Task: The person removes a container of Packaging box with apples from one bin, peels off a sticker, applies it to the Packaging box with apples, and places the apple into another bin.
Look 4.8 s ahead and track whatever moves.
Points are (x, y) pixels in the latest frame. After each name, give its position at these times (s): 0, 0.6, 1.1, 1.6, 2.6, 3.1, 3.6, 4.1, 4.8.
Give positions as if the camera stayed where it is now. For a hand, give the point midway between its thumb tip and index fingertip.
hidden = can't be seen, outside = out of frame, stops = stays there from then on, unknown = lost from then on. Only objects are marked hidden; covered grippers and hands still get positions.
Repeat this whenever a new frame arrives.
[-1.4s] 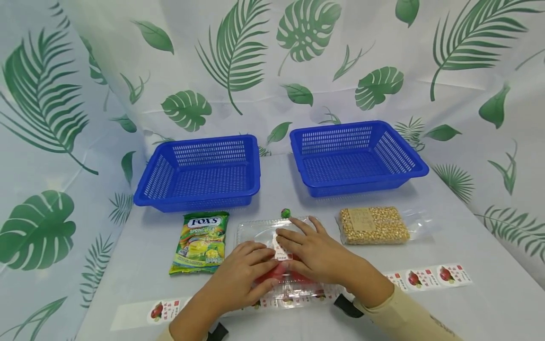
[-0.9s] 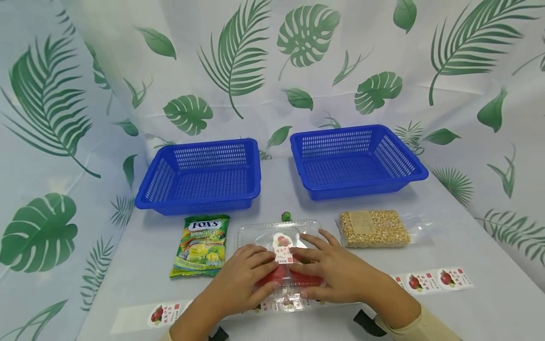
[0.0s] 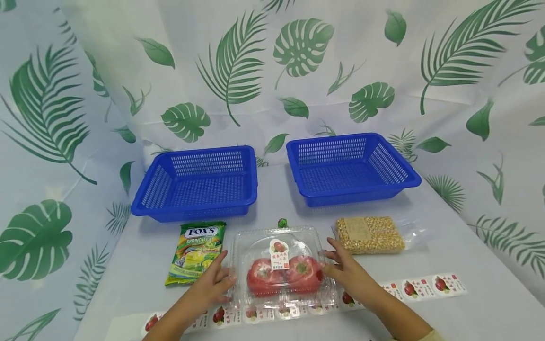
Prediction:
clear plastic box with two red apples: (281, 270) (279, 269) (277, 269) (270, 255) (276, 221) (298, 183) (319, 159) (331, 150) (345, 152)
left hand: (241, 259) (242, 260) (242, 257) (233, 252) (237, 215) (260, 177) (284, 156) (302, 145) (320, 148)
right hand: (332, 249) (331, 253) (330, 254) (370, 207) (422, 170) stops

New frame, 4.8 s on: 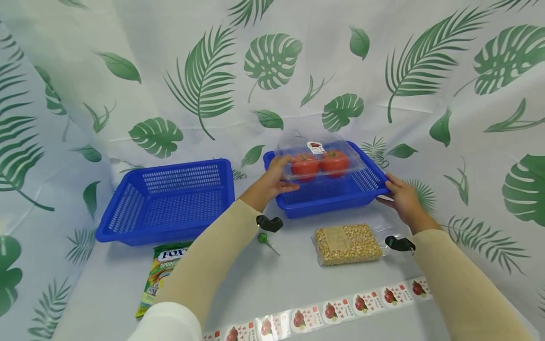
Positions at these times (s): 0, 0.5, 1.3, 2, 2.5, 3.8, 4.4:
clear plastic box with two red apples: (320, 161) (325, 166) (324, 173) (323, 176) stops
left hand: (296, 157) (305, 164) (305, 172) (309, 175) (310, 176) (301, 168) (279, 172)

